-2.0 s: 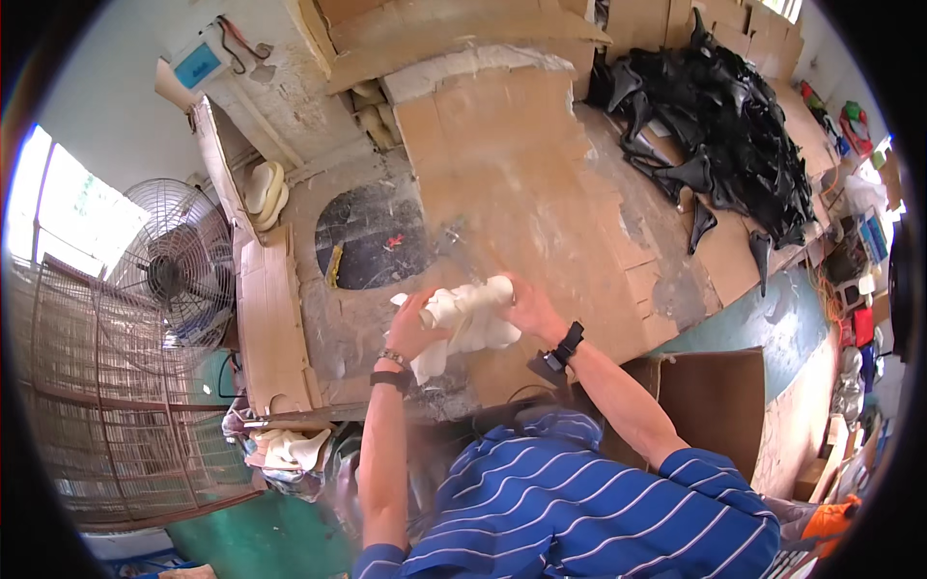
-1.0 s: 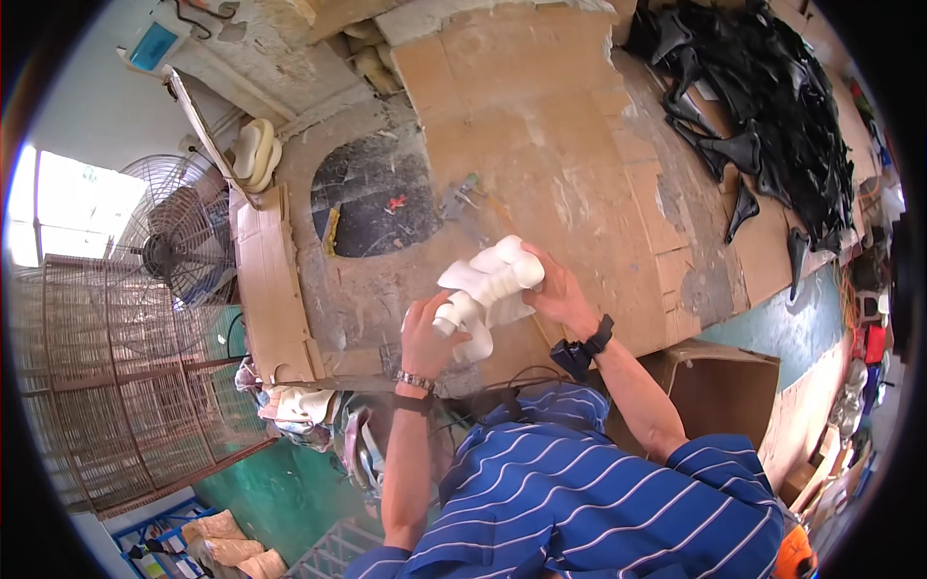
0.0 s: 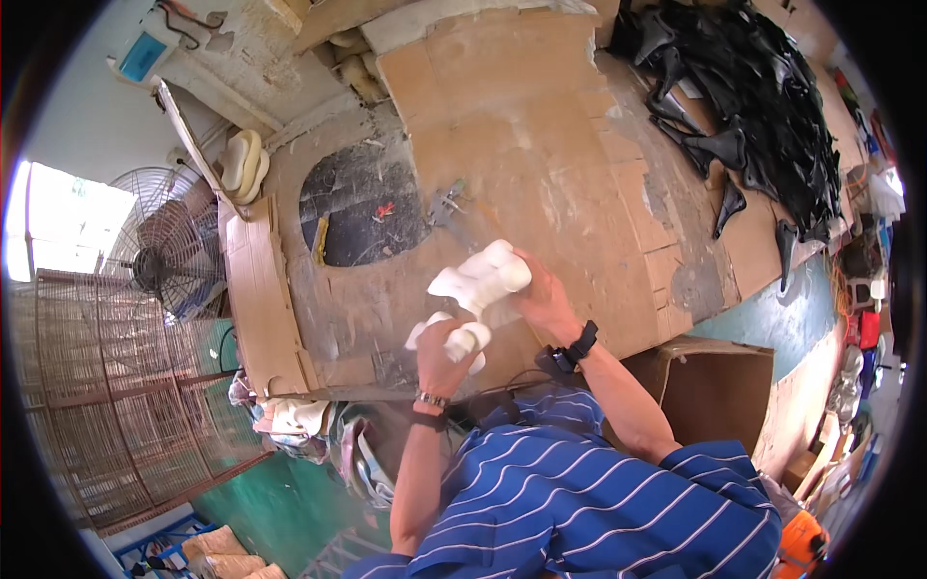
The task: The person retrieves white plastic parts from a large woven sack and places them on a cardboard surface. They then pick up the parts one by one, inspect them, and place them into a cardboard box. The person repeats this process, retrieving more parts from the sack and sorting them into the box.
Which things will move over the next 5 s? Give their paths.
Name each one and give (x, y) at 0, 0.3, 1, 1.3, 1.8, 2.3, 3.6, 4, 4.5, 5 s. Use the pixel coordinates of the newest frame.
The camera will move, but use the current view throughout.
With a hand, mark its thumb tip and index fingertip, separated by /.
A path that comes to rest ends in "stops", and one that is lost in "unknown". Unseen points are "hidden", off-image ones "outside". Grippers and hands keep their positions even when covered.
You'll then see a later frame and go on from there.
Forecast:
stack of white saddle pads: (478, 294) (485, 286) (503, 135) (504, 144) (495, 162) stops
striped woven sack: (371, 456) (371, 456) (371, 456) (371, 456) (371, 456) (402, 454) (384, 456) (393, 456) stops
left hand: (477, 351)/(457, 325) (490, 323)/(469, 283) (526, 183)/(489, 150) (474, 284)/(448, 261) (429, 452)/(423, 450) (378, 481)/(381, 484) (392, 462)/(392, 462) (431, 478)/(432, 478) (437, 448)/(434, 444) (444, 453)/(447, 447)
right hand: (510, 294)/(513, 249) (520, 286)/(524, 248) (502, 108)/(515, 90) (494, 146)/(516, 107) (455, 305)/(445, 266) (374, 383)/(348, 368) (373, 383)/(351, 360) stops

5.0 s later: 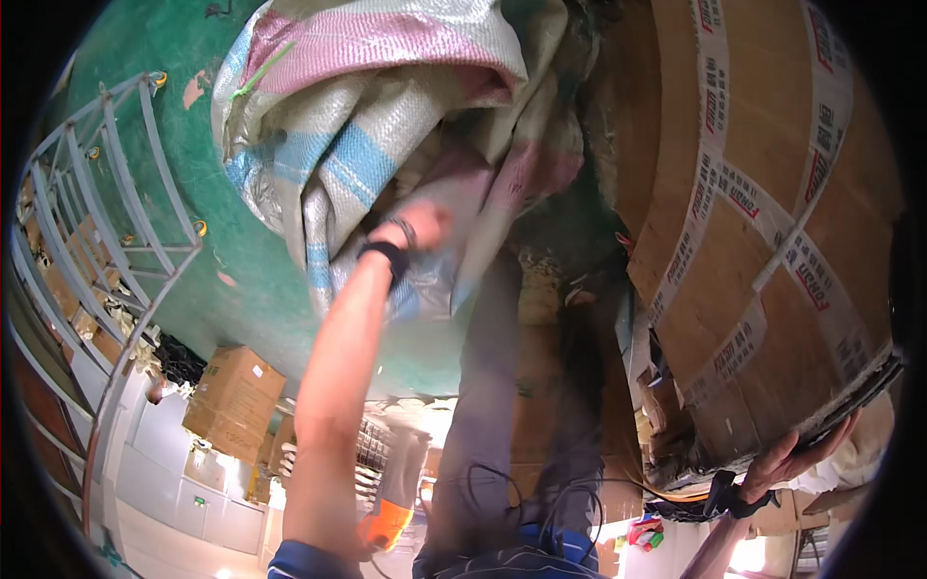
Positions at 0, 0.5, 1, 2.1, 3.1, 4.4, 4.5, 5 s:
striped woven sack: (398, 145) (414, 123) (398, 122) (371, 134) (398, 208) (362, 152) stops
second stack of white saddle pads: hidden (385, 101) (385, 101) (385, 101) (385, 101) (358, 204) (362, 204) (382, 200)
left hand: (443, 230)/(451, 217) (332, 11)/outside (331, 122)/(313, 82) (418, 256)/(416, 258) (441, 375)/(438, 375) (408, 180)/(376, 169) (415, 179)/(383, 170) (436, 186)/(397, 179)
right hand: (802, 431)/(854, 415) (800, 431)/(853, 415) (800, 437)/(851, 420) (802, 421)/(854, 406) (457, 282)/(468, 282) (354, 156)/(355, 141) (354, 152)/(352, 137) (372, 147)/(377, 140)

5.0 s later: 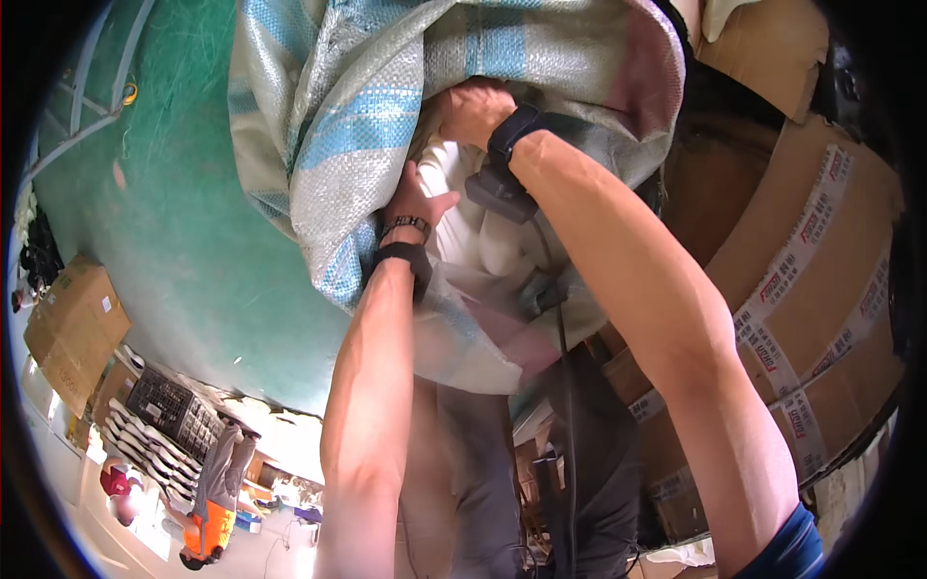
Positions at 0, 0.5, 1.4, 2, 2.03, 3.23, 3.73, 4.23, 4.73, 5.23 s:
stack of white saddle pads: (699, 540) (699, 540) (699, 540) (699, 540) (699, 540) (699, 540) (702, 512) (696, 547) (701, 569) (714, 521)
second stack of white saddle pads: (456, 188) (506, 239) hidden outside outside (649, 570) (650, 565) (651, 570) outside (665, 556)
left hand: (455, 198)/(406, 162) (465, 312)/(444, 278) unknown
right hand: (437, 112)/(444, 108) (515, 354)/(523, 305) unknown

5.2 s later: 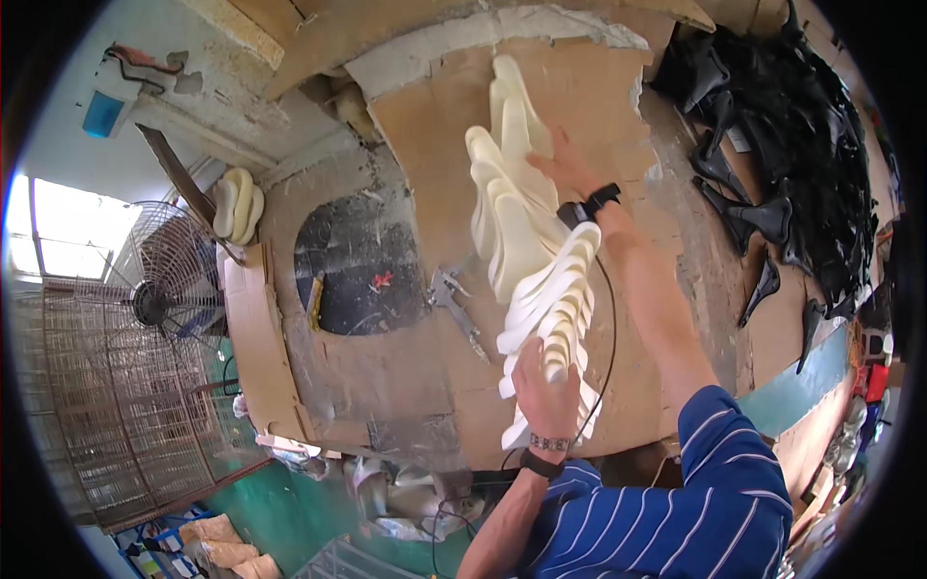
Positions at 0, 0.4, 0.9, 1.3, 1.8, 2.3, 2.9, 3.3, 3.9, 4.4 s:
metal spray gun with green collar: (450, 297) (450, 297) (450, 297) (439, 295) (395, 341) (352, 455) outside outside outside outside
left hand: (571, 369)/(534, 341) (569, 364)/(528, 335) (474, 341)/(455, 335) (463, 337)/(452, 332) (425, 401)/(419, 391) (399, 498)/(394, 497) outside (497, 503)/(497, 493) (517, 430)/(525, 415) (569, 546)/(566, 538)
right hand: (531, 157)/(545, 129) (611, 359)/(622, 312) (554, 395)/(580, 338) (565, 392)/(583, 330) (567, 393)/(585, 333) (550, 444)/(581, 409) outside outside outside outside

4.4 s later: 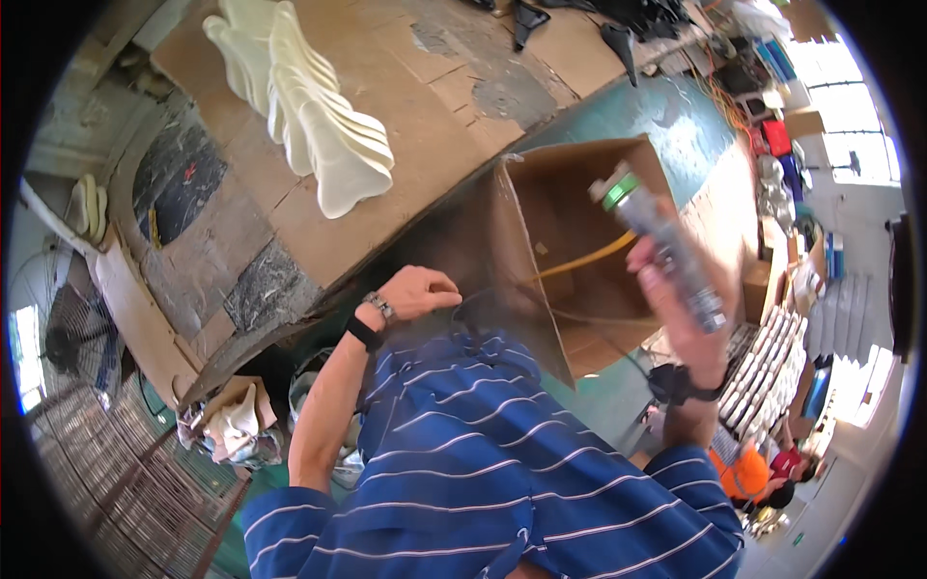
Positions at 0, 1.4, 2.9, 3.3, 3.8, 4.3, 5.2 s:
metal spray gun with green collar: (659, 246) (629, 242) (527, 355) (526, 351) (527, 365) (498, 351) (499, 361)
white saddle pad: (345, 171) (345, 171) (345, 171) (345, 165) (349, 182) (323, 234) hidden
white saddle pad: hidden hidden hidden hidden hidden (347, 150) (368, 178)
left hand: (454, 295)/(450, 295) (538, 289)/(522, 300) (325, 210)/(313, 195) (328, 202)/(317, 189) (329, 215)/(321, 199) (313, 268)/(302, 258) (342, 208)/(336, 192)
right hand: (647, 272)/(652, 210) (613, 268)/(623, 208) (542, 368)/(528, 311) (541, 349)/(540, 290) (548, 357)/(543, 301) (534, 354)/(522, 299) (534, 357)/(529, 300)

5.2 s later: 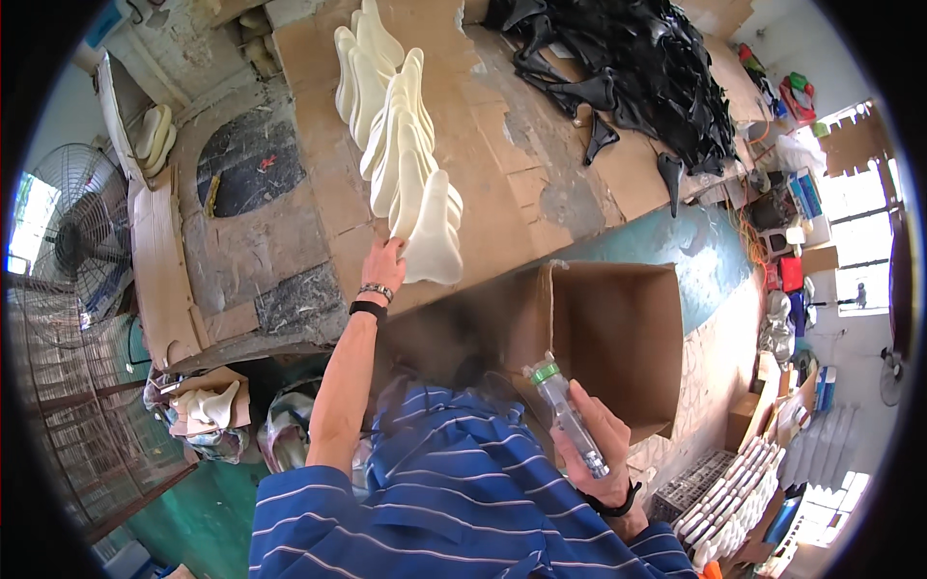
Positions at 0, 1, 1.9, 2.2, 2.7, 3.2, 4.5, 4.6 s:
metal spray gun with green collar: (566, 415) (563, 428) (579, 421) (556, 407) (585, 395) (564, 405) (580, 380) (584, 377)
white saddle pad: hidden hidden (417, 197) (409, 218) (411, 214) (348, 280) hidden hidden
white saddle pad: hidden hidden hidden hidden hidden (406, 200) (403, 179) (405, 179)
left hand: (400, 259)/(400, 243) (410, 268)/(408, 251) (396, 221)/(383, 203) (387, 235)/(376, 219) (382, 239)/(372, 230) (332, 310)/(323, 298) (371, 203)/(359, 191) (372, 202)/(360, 190)
right hand: (560, 429)/(571, 383) (560, 465)/(581, 399) (571, 442)/(585, 391) (553, 428)/(558, 378) (579, 410)/(592, 362) (570, 430)/(568, 374) (572, 395)/(585, 348) (574, 393)/(589, 345)

